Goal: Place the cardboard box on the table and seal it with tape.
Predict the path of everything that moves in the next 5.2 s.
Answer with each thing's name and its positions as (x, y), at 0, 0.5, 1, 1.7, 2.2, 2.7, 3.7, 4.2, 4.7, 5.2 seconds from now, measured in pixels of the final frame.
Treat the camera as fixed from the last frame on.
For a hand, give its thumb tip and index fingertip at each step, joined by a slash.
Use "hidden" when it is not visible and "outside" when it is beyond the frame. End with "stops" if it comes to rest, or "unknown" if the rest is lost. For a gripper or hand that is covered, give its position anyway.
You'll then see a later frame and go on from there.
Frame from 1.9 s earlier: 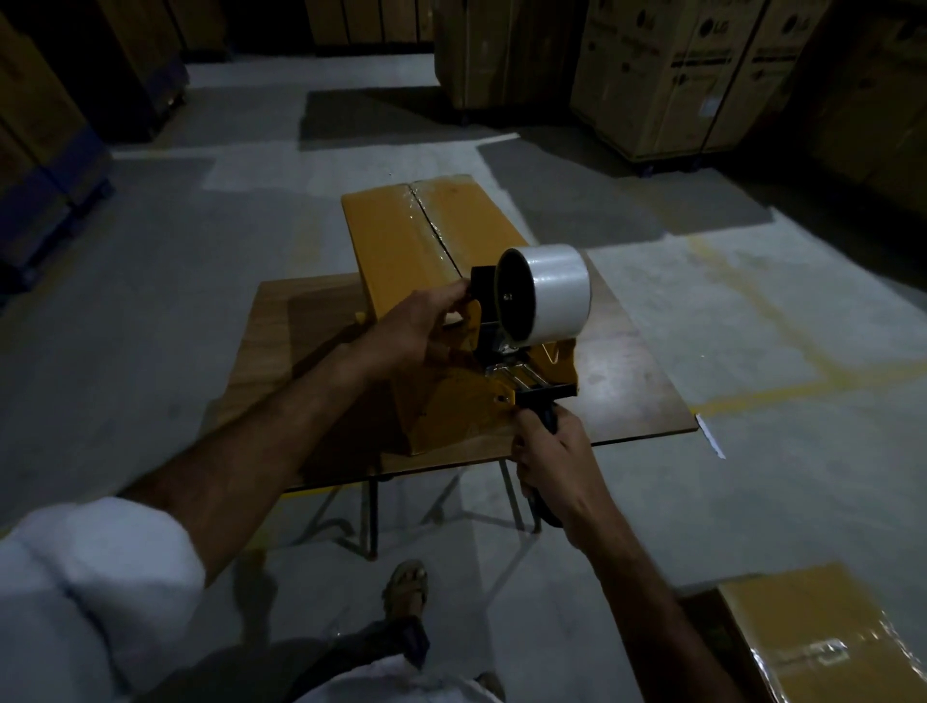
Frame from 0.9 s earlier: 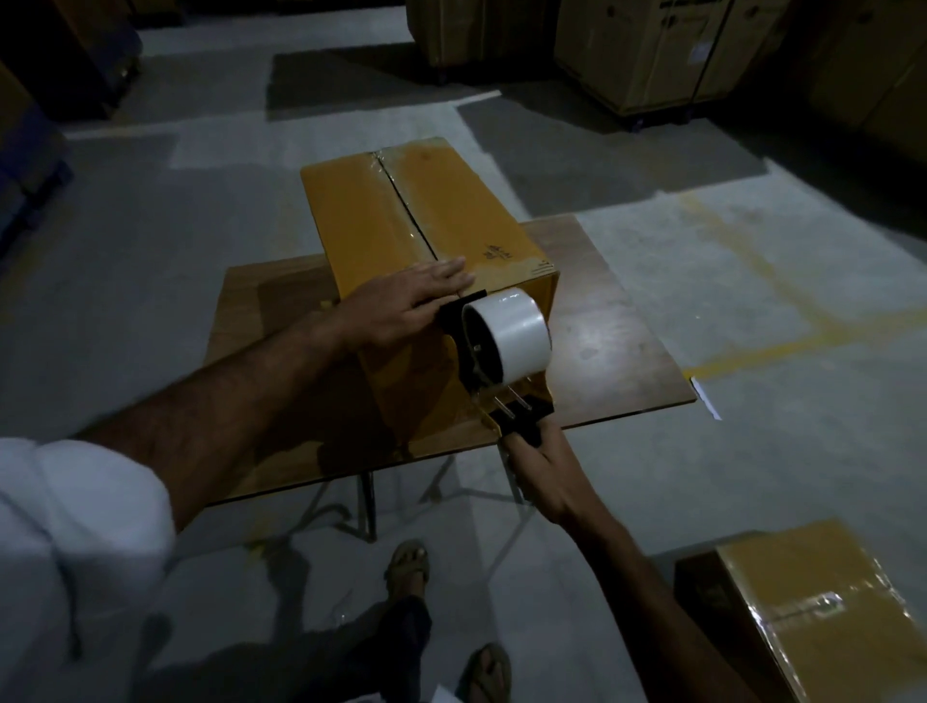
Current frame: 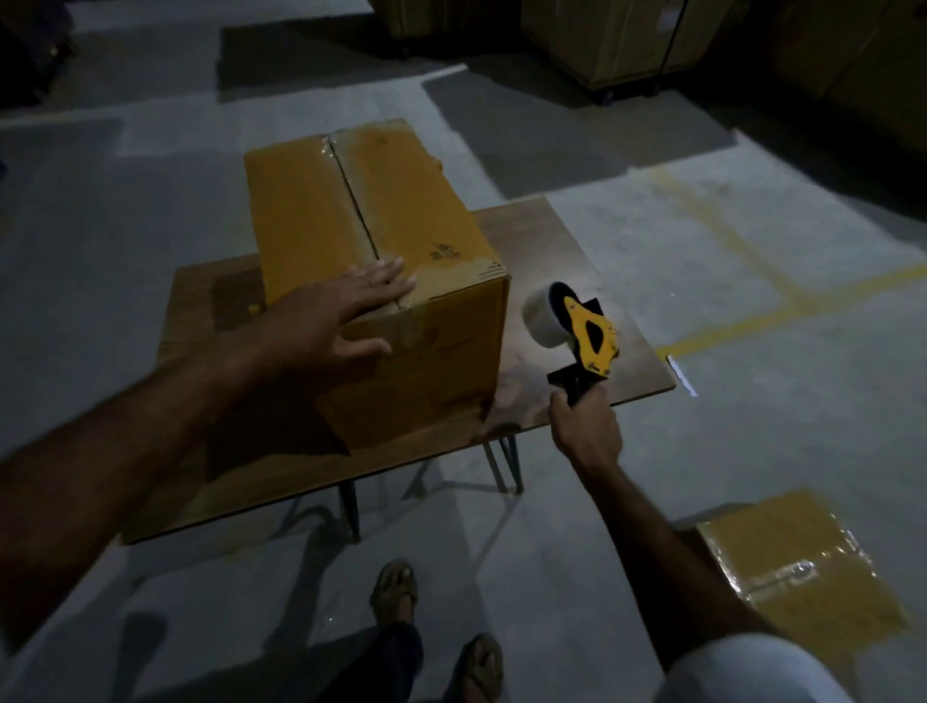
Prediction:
orange-brown cardboard box: (377, 268) (365, 261) (357, 263) (358, 260) (359, 259) (350, 249) (328, 221) (332, 221) (297, 220) (311, 219)
yellow and black tape dispenser: (579, 336) (557, 333) stops
left hand: (390, 346)/(412, 271) (374, 364)/(365, 258) (376, 341)/(352, 280) (374, 361)/(348, 294) (365, 366)/(347, 295) (366, 339)/(343, 291) (335, 273)/(351, 234) (326, 226)/(340, 191) (335, 237)/(325, 207) (320, 208)/(320, 180)
right hand: (559, 391)/(572, 398) (539, 345)/(582, 344) (387, 326)/(410, 276) (391, 345)/(413, 285) (401, 339)/(415, 288) (378, 321)/(409, 285) (334, 313)/(356, 259) (210, 311)/(345, 231) (355, 339)/(345, 221) (312, 281)/(351, 187)

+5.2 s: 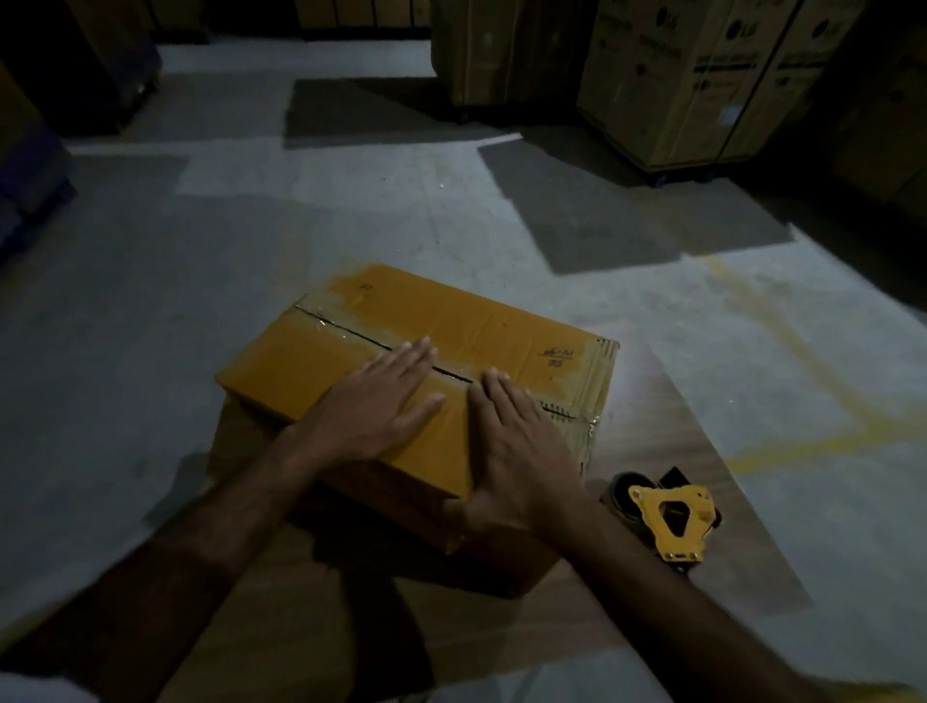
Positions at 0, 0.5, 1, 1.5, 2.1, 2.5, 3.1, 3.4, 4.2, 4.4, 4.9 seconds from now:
orange-brown cardboard box: (427, 406) (458, 399) (452, 398) (462, 407) (441, 386) (401, 386) (408, 389) (413, 386) (414, 388) (380, 406) (365, 475)
left hand: (442, 398)/(434, 344) (411, 412)/(367, 365) (349, 384)/(314, 332) (409, 460)/(380, 415) (323, 477)/(324, 391) (394, 508)/(385, 439) (402, 513)/(391, 430) (382, 513)/(405, 424) (409, 543)/(479, 434) (527, 586)/(554, 453) (653, 532)/(598, 406)
right hand: (427, 498)/(477, 370) (524, 444)/(498, 342) (366, 426)/(431, 348) (444, 395)/(458, 355) (353, 508)/(355, 411) (423, 501)/(418, 434) (418, 495)/(440, 437) (420, 502)/(443, 439) (517, 428)/(530, 397) (551, 401)/(545, 380) (600, 396)/(588, 373)

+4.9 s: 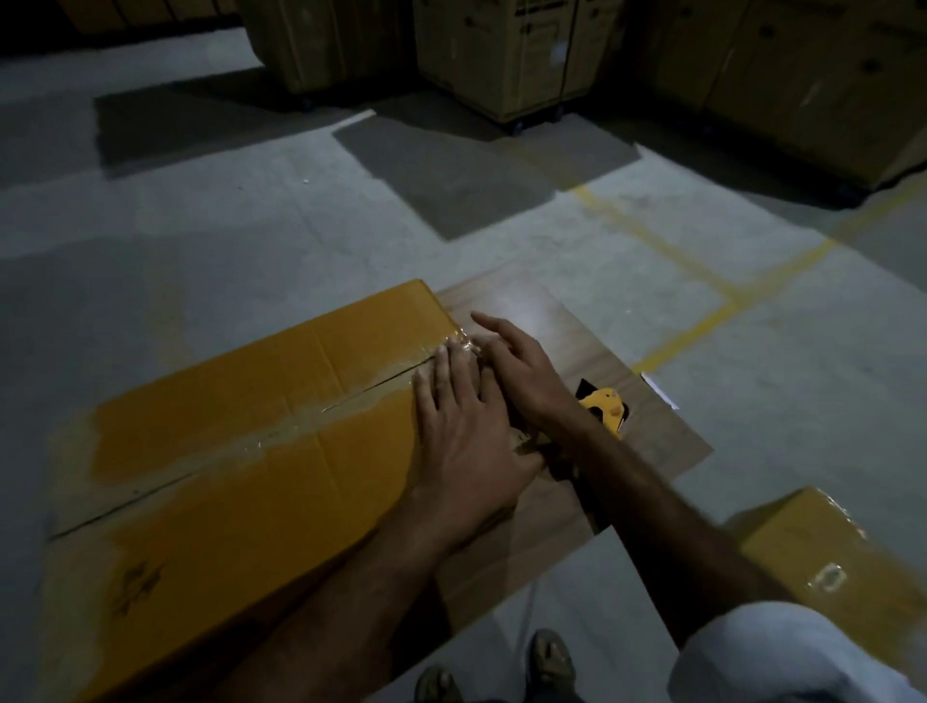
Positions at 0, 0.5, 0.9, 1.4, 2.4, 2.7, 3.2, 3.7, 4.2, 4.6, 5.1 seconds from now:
orange-brown cardboard box: (268, 486) (339, 447) (369, 436) (309, 451) (320, 453) (327, 450) (330, 457) (325, 457) (309, 456) (292, 467) (271, 476)
yellow and black tape dispenser: (598, 415) (593, 423) (594, 414) (523, 236) (434, 220) (437, 229) (436, 232) (457, 267) (473, 284) (508, 329) (539, 378)
left hand: (560, 437)/(484, 342) (579, 360)/(538, 335) (611, 373)/(557, 341) (433, 286)/(399, 246) (390, 287)/(407, 270) (392, 280)/(409, 283) (391, 294)/(407, 292) (399, 287)/(410, 293) (430, 272)/(400, 312) (439, 303)/(450, 284) (458, 366)/(454, 292)
right hand: (484, 333)/(470, 316) (580, 471)/(624, 465) (592, 465)/(598, 465) (504, 291)/(515, 301) (430, 274)/(442, 291) (436, 280)/(448, 297) (435, 290)/(445, 305) (461, 329)/(471, 345) (475, 346)/(488, 362) (505, 392)/(522, 417) (524, 443)/(519, 461)

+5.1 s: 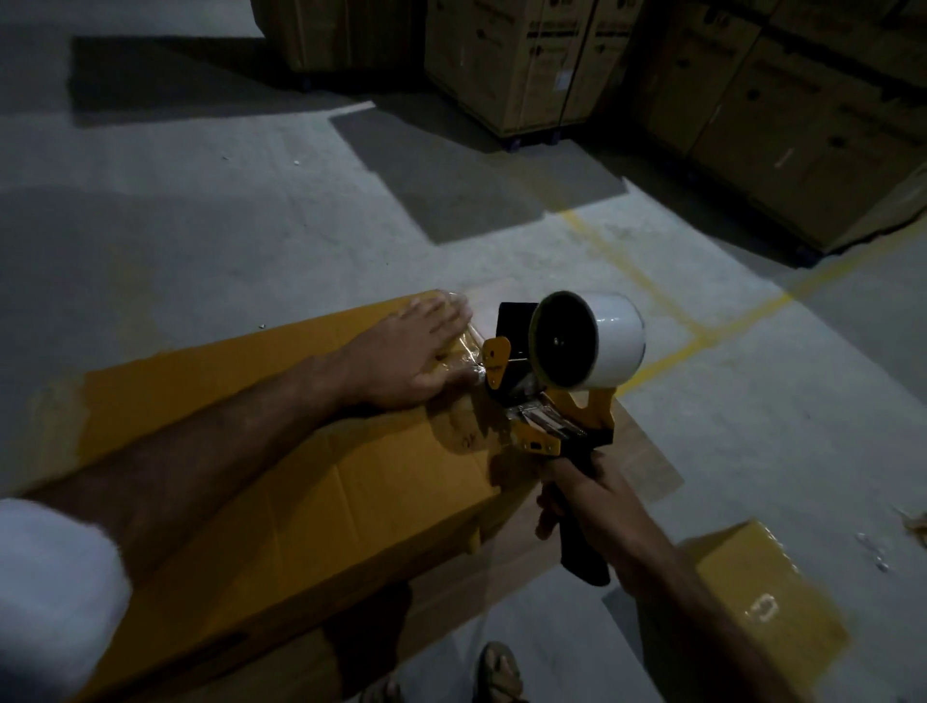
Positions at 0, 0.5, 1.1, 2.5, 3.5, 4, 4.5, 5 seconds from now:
orange-brown cardboard box: (282, 471) (269, 482) (286, 483) (352, 483) (312, 442) (307, 446) (276, 439) (276, 453)
yellow and black tape dispenser: (561, 399) (559, 389) (593, 437) (579, 526) (562, 433) stops
left hand: (475, 377)/(475, 303) (495, 502)/(500, 348) (492, 465)/(508, 366) (510, 473)/(531, 411) (476, 480)/(471, 436) (495, 504)/(476, 428) (402, 542)/(438, 442) (412, 569)/(417, 471)
right hand: (535, 460)/(529, 478) (544, 461)/(560, 484) (585, 533)/(597, 557) (585, 616)/(602, 652) (481, 472)/(488, 414) (484, 472)/(487, 419) (436, 522)/(451, 474) (419, 555)/(439, 492)

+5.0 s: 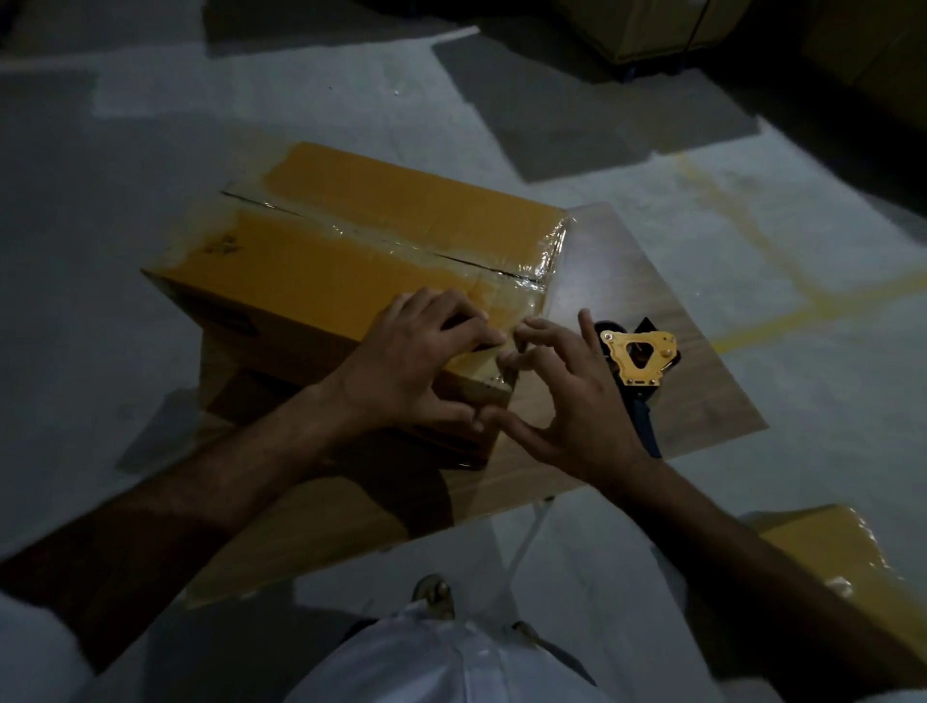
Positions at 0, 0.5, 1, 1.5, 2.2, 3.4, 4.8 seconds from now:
orange-brown cardboard box: (374, 293) (393, 282) (407, 269) (413, 270) (414, 282) (428, 275) (437, 273)
left hand: (480, 416)/(493, 333) (385, 396)/(453, 337) (395, 415)/(371, 335) (359, 407)/(351, 333) (422, 390)/(393, 346) (527, 342)/(497, 313) (450, 351)/(421, 316)
right hand: (488, 401)/(511, 354) (426, 458)/(461, 375) (431, 455)/(428, 347) (436, 406)/(436, 355) (458, 371)/(463, 338) (535, 341)/(539, 305) (477, 344)/(480, 315)

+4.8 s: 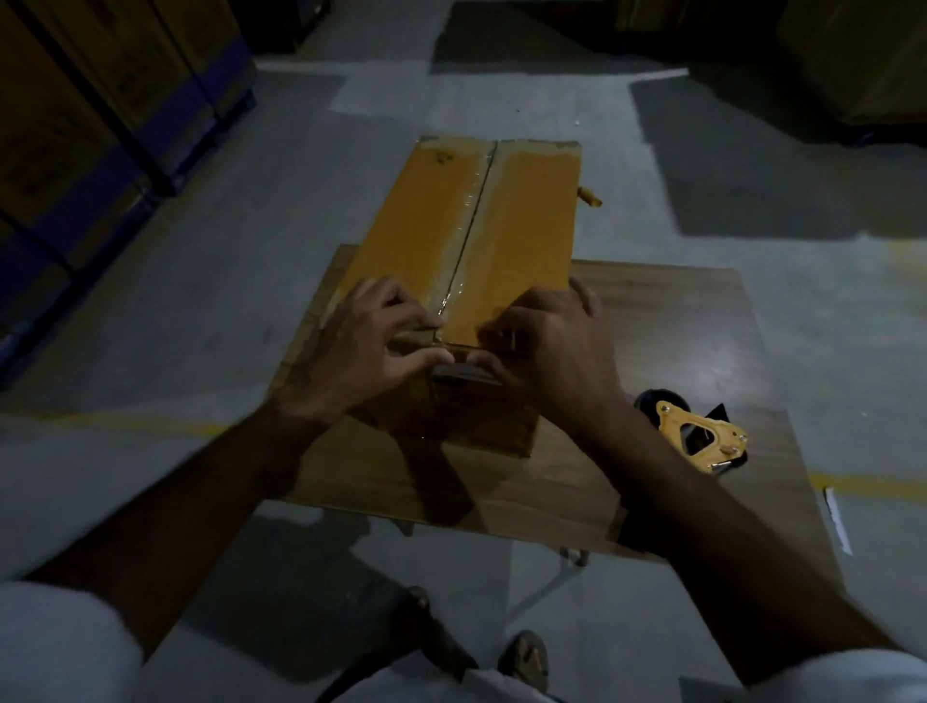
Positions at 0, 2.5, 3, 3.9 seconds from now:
orange-brown cardboard box: (461, 283) (404, 271) (412, 275) (403, 288)
left hand: (449, 354)/(438, 317) (334, 364)/(347, 316) (355, 369)/(356, 325) (404, 383)/(417, 349)
right hand: (475, 356)/(492, 332) (357, 368)/(380, 333) (369, 367)/(372, 338) (410, 430)/(428, 361)

